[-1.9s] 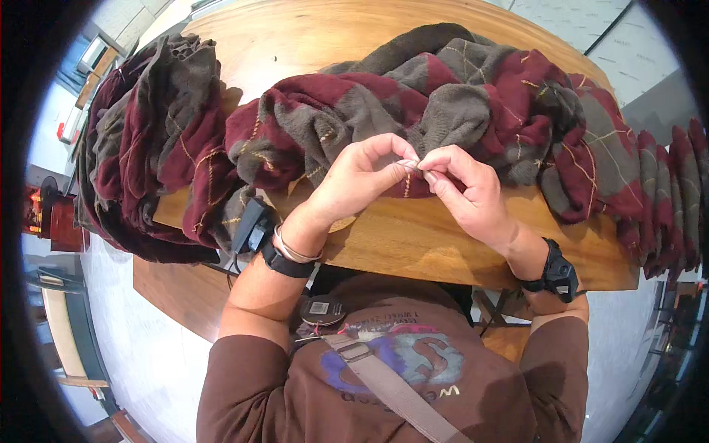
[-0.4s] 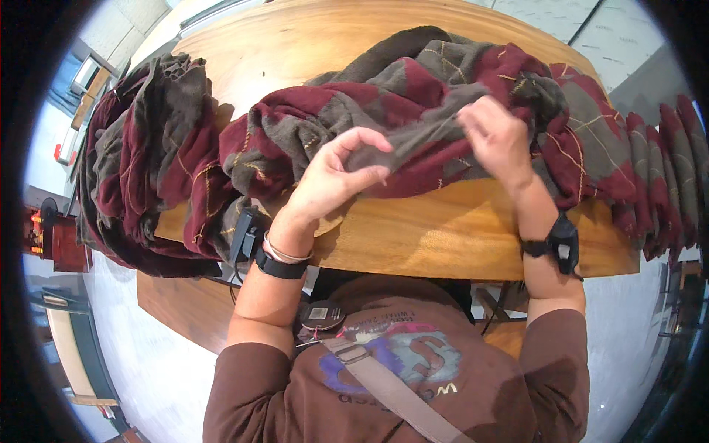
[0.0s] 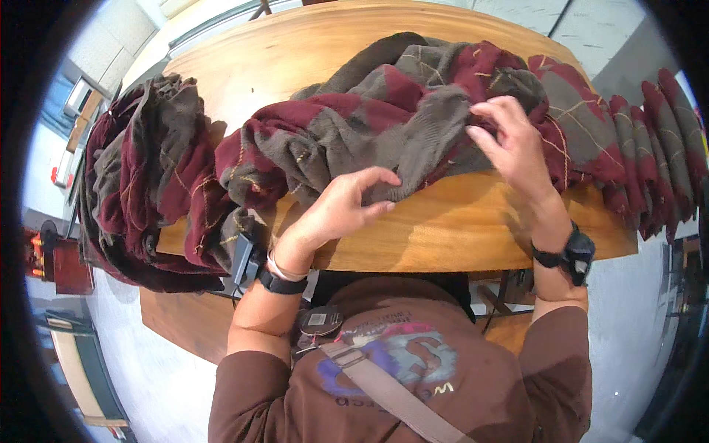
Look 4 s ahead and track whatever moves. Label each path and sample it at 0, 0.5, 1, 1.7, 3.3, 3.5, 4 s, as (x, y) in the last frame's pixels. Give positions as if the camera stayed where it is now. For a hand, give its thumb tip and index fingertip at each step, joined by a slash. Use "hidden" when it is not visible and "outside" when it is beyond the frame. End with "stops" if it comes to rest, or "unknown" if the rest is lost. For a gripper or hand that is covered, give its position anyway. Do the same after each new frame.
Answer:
maroon and grey argyle sweater: (388, 120) (388, 127) (379, 126) (384, 109) (378, 73) stops
left hand: (388, 211)/(394, 187) (385, 237)/(390, 214) (367, 234)/(377, 204) (334, 183)/(333, 165) (362, 93)/(376, 96) (342, 84)/(357, 84) (366, 94)/(377, 94)
right hand: (475, 130)/(476, 120) (519, 289)/(516, 294) (522, 262)/(525, 262) (460, 197)/(455, 177) (428, 117)/(424, 107) (440, 110)/(437, 102) (394, 123)/(404, 115)

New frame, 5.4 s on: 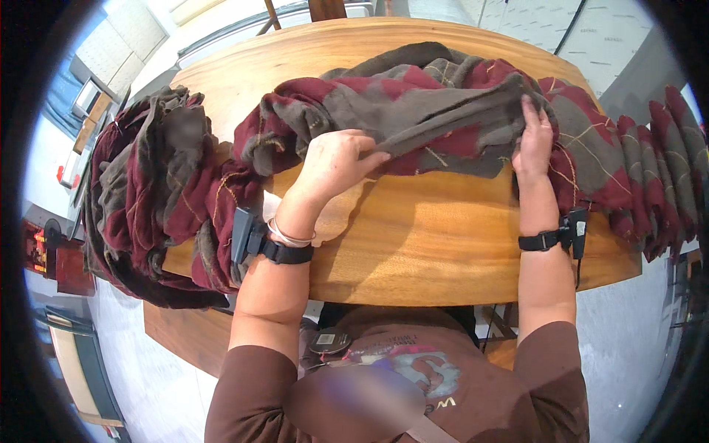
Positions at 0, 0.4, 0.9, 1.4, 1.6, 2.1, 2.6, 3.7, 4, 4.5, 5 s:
maroon and grey argyle sweater: (399, 113) (401, 111) (404, 111) (407, 117) (403, 115) (395, 112) (395, 117) (397, 119) (399, 123) stops
left hand: (381, 158)/(368, 153) (395, 154)/(386, 150) (383, 151)/(384, 139) (270, 99)/(271, 97) (290, 103)/(280, 98) (397, 144)/(389, 144) (394, 139)/(401, 134) (412, 159)/(418, 152) (396, 161)/(401, 148) (334, 104)/(342, 103) (365, 125)/(365, 114)
right hand: (523, 100)/(518, 94) (525, 99)/(518, 91) (509, 107)/(497, 96) (522, 98)/(509, 92) (474, 113)/(461, 112) (413, 160)/(412, 161) (418, 153)/(411, 144) (406, 180)/(403, 148) (439, 133)/(439, 115) (447, 129)/(442, 113) (469, 121)/(458, 107)

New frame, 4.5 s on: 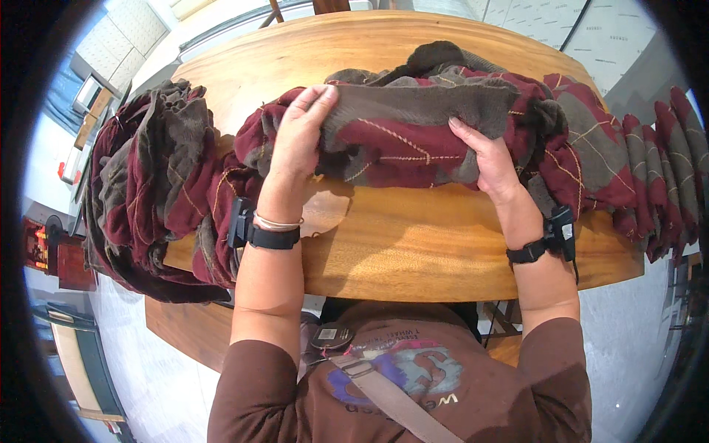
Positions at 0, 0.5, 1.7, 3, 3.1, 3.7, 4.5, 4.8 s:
left hand: (340, 96)/(348, 96) (371, 118)/(370, 106) (346, 168)/(364, 160) (386, 161)/(387, 144) (386, 159)/(388, 143) (398, 176)/(410, 155) (428, 176)/(426, 153) (419, 164)/(420, 148)
right hand: (454, 123)/(449, 107) (476, 115)/(465, 101) (412, 220)/(410, 214) (437, 170)/(441, 168) (440, 172)/(444, 172) (455, 148)/(441, 161) (448, 168)/(446, 139) (452, 172)/(446, 146)

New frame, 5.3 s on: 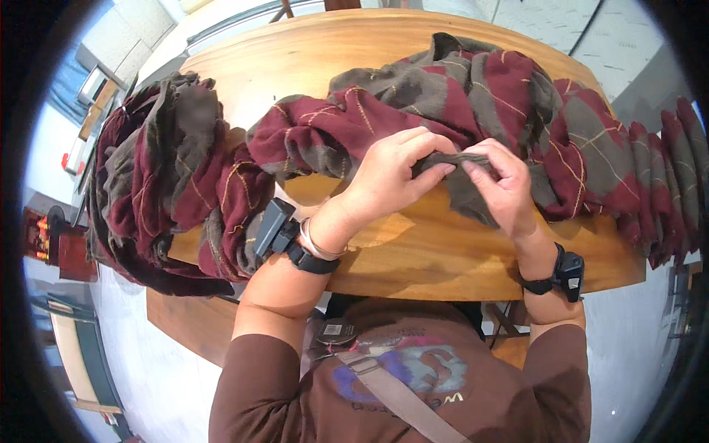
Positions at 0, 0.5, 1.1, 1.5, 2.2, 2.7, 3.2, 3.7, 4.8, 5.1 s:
maroon and grey argyle sweater: (419, 113) (436, 117) (437, 122) (440, 120) (446, 123) (443, 128) (447, 119) (443, 119) (437, 120) (436, 121)
left hand: (439, 170)/(442, 153) (314, 132)/(318, 115) (334, 186)/(338, 161) (424, 162)/(424, 141) (371, 124)/(368, 114) (372, 133)/(365, 127) (477, 174)/(470, 144) (441, 138)/(440, 144) (447, 162)/(436, 147) (441, 156)/(432, 150)
right hand: (468, 168)/(465, 156) (559, 117)/(555, 107) (539, 118)/(534, 110) (543, 121)/(534, 110) (526, 126)/(516, 121) (551, 115)/(544, 112) (491, 152)/(483, 146) (454, 180)/(450, 165) (490, 144)/(485, 140) (503, 138)/(496, 133)

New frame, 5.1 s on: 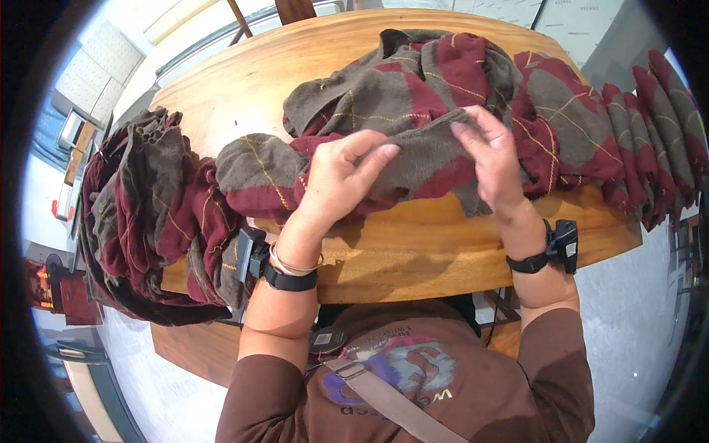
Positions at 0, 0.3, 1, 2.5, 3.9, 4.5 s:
maroon and grey argyle sweater: (383, 120) (389, 120) (390, 125) (386, 123) (388, 126) (392, 132)
left hand: (394, 154)/(385, 149) (383, 152)/(380, 151) (265, 115)/(273, 100) (393, 160)/(403, 152) (403, 161)/(401, 150) (377, 179)/(365, 144)
right hand: (456, 124)/(448, 120) (467, 116)/(459, 110) (437, 152)/(432, 135) (442, 136)/(429, 123) (426, 160)/(417, 135) (439, 146)/(429, 121)

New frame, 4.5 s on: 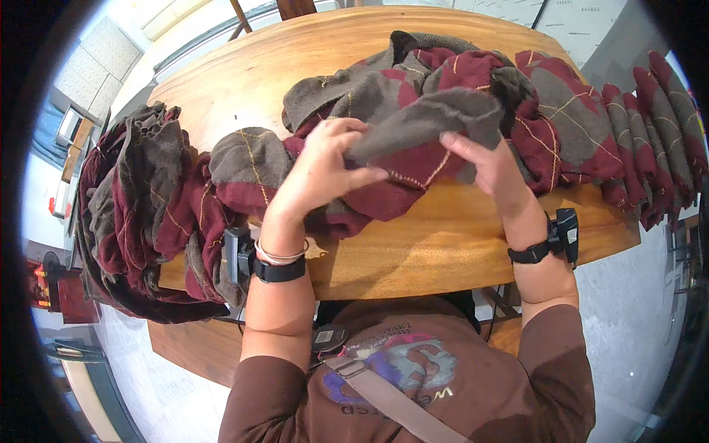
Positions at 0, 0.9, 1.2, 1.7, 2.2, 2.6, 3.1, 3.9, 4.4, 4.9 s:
left hand: (378, 175)/(365, 139) (305, 105)/(315, 96) (297, 101)/(307, 94) (358, 129)/(360, 115) (399, 157)/(404, 147) (394, 150)/(398, 135) (388, 143)/(388, 133) (371, 134)/(383, 132) (383, 146)/(385, 134) (383, 149)/(372, 144)
right hand: (441, 141)/(431, 117) (507, 90)/(494, 80) (518, 87)/(505, 78) (489, 97)/(497, 82) (422, 158)/(423, 144) (424, 148)/(424, 141) (423, 149)/(421, 142) (426, 147)/(425, 143) (426, 146)/(424, 143) (422, 157)/(424, 149)

